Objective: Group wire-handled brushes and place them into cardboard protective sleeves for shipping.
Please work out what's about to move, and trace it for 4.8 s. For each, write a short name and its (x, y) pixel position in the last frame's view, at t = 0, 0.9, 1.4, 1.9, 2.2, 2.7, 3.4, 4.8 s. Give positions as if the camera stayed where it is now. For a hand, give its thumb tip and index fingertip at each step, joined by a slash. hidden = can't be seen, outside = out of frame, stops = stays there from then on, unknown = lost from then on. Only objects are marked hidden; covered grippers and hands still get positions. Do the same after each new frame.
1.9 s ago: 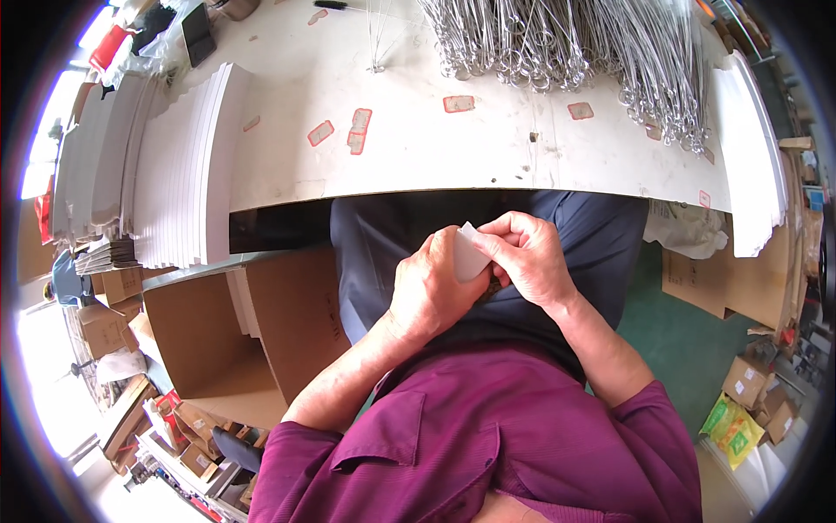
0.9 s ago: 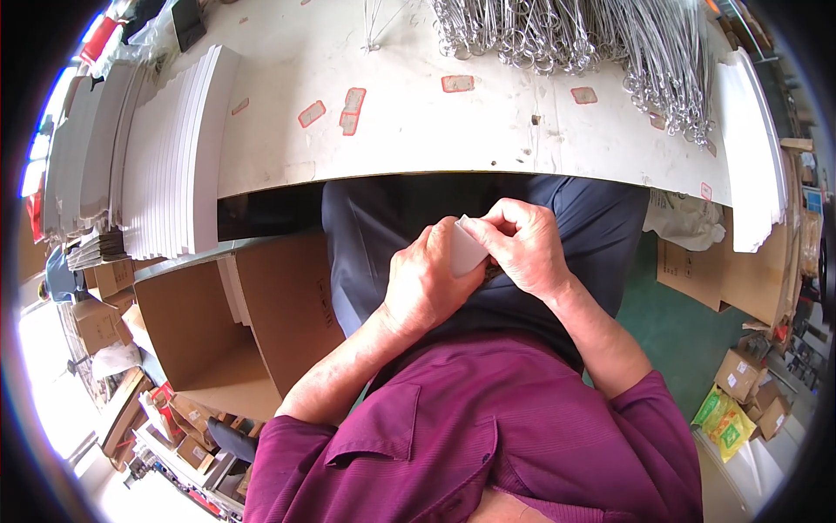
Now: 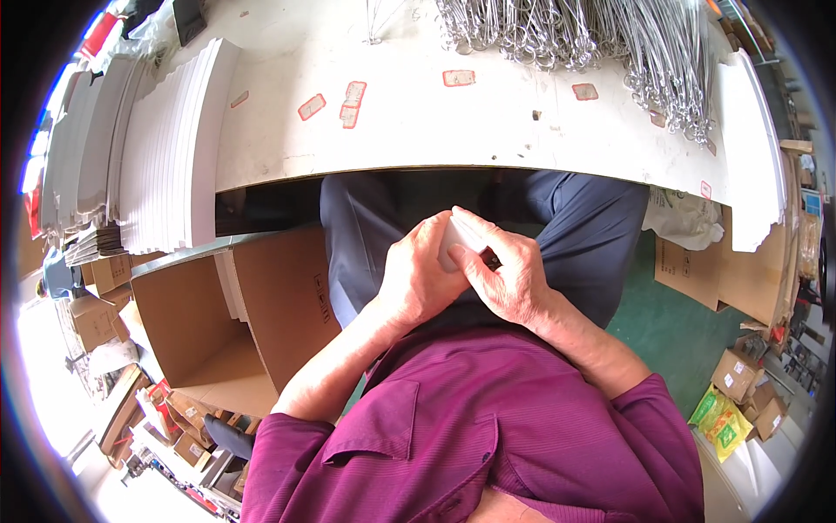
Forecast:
long white cardboard sleeve: (453, 245) (449, 242) (299, 200) (220, 128) (226, 119) (249, 130) (270, 134) (270, 134)
bunch of black-bristled wire brushes: (375, 16) (375, 16) (375, 16) (375, 16) (375, 16) (375, 16) outside (543, 22)
left hand: (475, 253)/(453, 215) (470, 248)/(448, 212) (303, 188)/(293, 172) (223, 104)/(211, 95) (239, 107)/(226, 94) (266, 114)/(240, 112) (386, 45)/(364, 49) (429, 133)/(463, 137)
right hand: (456, 252)/(461, 209) (460, 242)/(454, 204) (500, 146)/(499, 132) (509, 130)/(509, 122) (509, 131)/(508, 122) (505, 132)/(505, 125) (506, 130)/(506, 125) (528, 9)/(477, 13)

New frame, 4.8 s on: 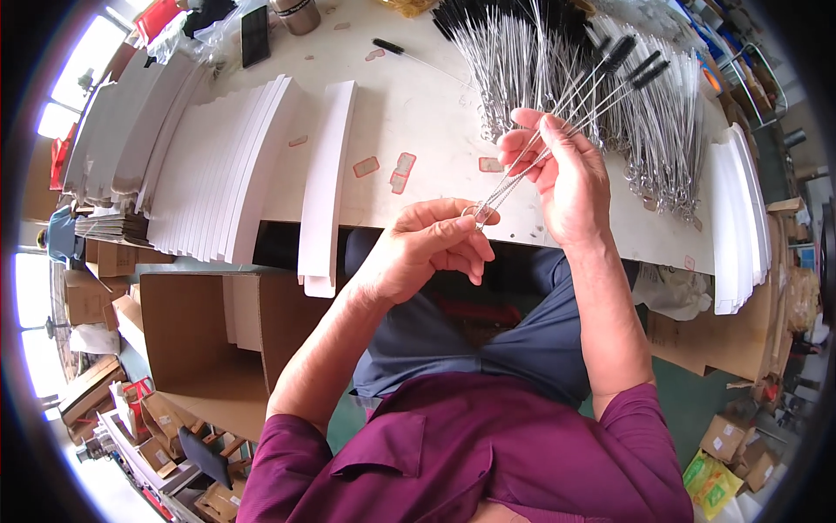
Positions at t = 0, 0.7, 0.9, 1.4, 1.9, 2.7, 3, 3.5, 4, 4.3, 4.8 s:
bunch of black-bristled wire brushes: (564, 128) (595, 162) (604, 168) (607, 198) (601, 197) (633, 202) (657, 210) (660, 206) (655, 201) (655, 200) (654, 134)
bunch of white-bristled wire brushes: hidden hidden hidden hidden hidden hidden hidden hidden (611, 101) (622, 101) (633, 88)
left hand: (469, 213)/(492, 218) (488, 239)/(489, 249) (486, 243)/(486, 253) (460, 217)/(478, 225) (513, 270)/(512, 297) (572, 286)/(570, 300) (600, 277)/(595, 294) (621, 174)/(608, 163) (625, 159)/(607, 157) (632, 144)/(631, 149) (637, 100)/(634, 121)
right hand: (555, 118)/(516, 115) (582, 165)/(546, 164) (568, 184)/(532, 195) (612, 170)/(567, 171) (640, 154)/(584, 151) (665, 190)/(624, 194) (671, 219)/(640, 213) (671, 209)/(649, 210) (666, 210)/(643, 209) (666, 209)/(642, 208) (671, 135)/(653, 142)

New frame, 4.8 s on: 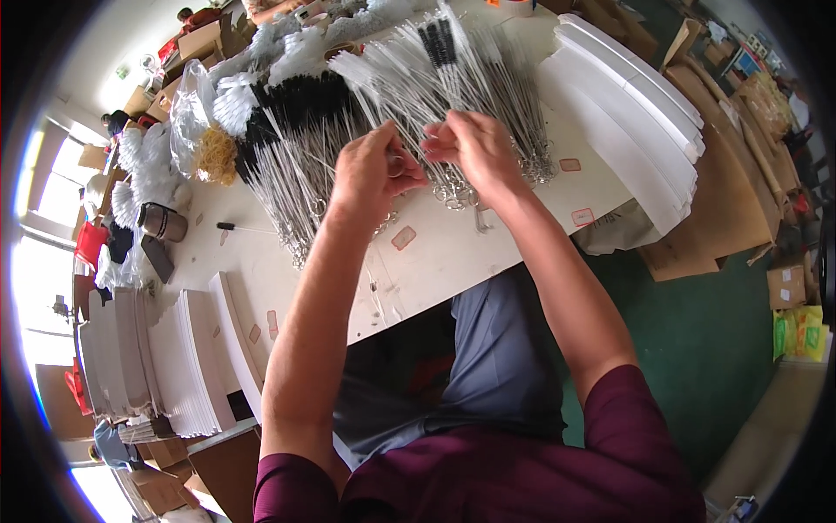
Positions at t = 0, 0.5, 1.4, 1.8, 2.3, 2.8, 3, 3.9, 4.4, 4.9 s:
bunch of black-bristled wire brushes: (458, 118) (460, 119) (426, 229) (417, 240) (405, 251) (413, 244) (414, 244) (429, 235) (453, 193) (211, 321)
bunch of white-bristled wire brushes: (372, 118) (300, 130) (405, 242) (398, 257) (382, 259) (411, 249) (411, 250) (402, 259) (318, 358) (265, 396)
left hand: (387, 123)/(398, 145) (274, 151)/(278, 186) (409, 334)/(422, 348) (410, 353)/(419, 345) (392, 350)/(412, 339) (416, 356)/(433, 346) (419, 355)/(428, 341) (383, 374)/(394, 355) (254, 373)/(271, 370) (200, 378)/(216, 368)
right hand: (451, 114)/(441, 138) (444, 111)/(438, 136) (426, 211)/(411, 234) (418, 217)/(400, 235) (400, 238)/(385, 246) (413, 224)/(391, 225) (407, 224)/(386, 226) (431, 220)/(408, 223) (447, 217)/(422, 224) (255, 340)/(275, 361)

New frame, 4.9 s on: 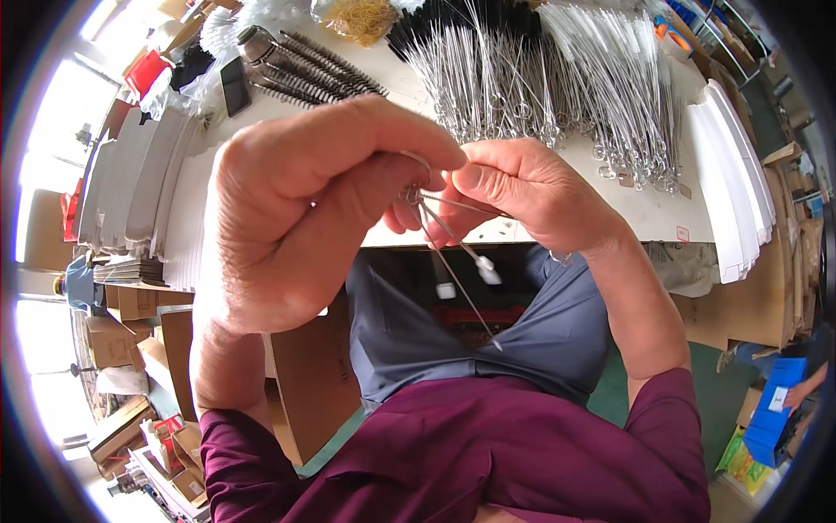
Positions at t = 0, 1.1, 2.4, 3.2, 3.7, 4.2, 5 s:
bunch of black-bristled wire brushes: (392, 124) (465, 235) (479, 250) (459, 274) (450, 304) (449, 301) (451, 308)
bunch of white-bristled wire brushes: (451, 238) (452, 241) (478, 258) (462, 287) (455, 314) stops
left hand: (399, 163)/(439, 162) (383, 194)/(390, 185) (334, 241)/(291, 215) (347, 216)/(351, 211) (318, 197)/(332, 181) (317, 201)/(330, 191) (324, 211)/(340, 199)
right hand: (455, 170)/(444, 210) (485, 261)/(470, 274) (497, 273)/(496, 291) (492, 302)/(488, 320) (485, 327)/(488, 348) stops

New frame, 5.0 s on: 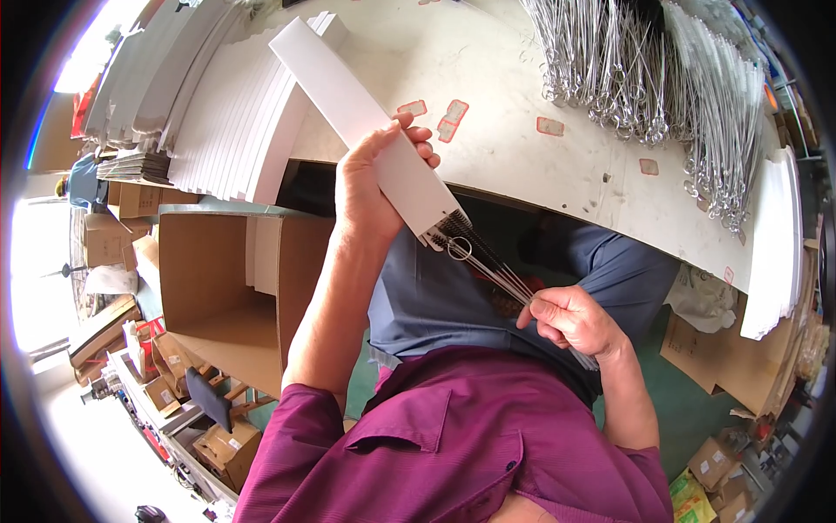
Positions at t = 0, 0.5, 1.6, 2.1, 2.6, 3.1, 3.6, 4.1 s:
long white cardboard sleeve: (370, 133) (374, 136) (412, 169) (416, 188) (448, 212) (436, 264) (441, 285) (434, 290)
bunch of black-bristled wire brushes: (502, 272) (502, 271) (540, 242) (550, 242) (566, 262) (552, 281) (542, 269) (539, 272)
bunch of white-bristled wire brushes: (507, 285) (509, 284) (545, 256) (552, 252) (566, 271) (551, 290) (543, 278) (540, 281)
left hand: (388, 124)/(408, 116) (396, 131)/(415, 122) (437, 150)/(464, 159) (438, 172)/(474, 176) (495, 253)/(508, 259) (504, 304)/(531, 245) (494, 290)/(507, 246) (492, 296)/(506, 250)
right hand: (533, 301)/(526, 327) (535, 300)/(527, 326) (558, 243)/(553, 239) (509, 266)/(550, 214) (523, 281)/(542, 244) (521, 306)/(530, 273) (551, 273)/(555, 247) (551, 264)/(550, 248)

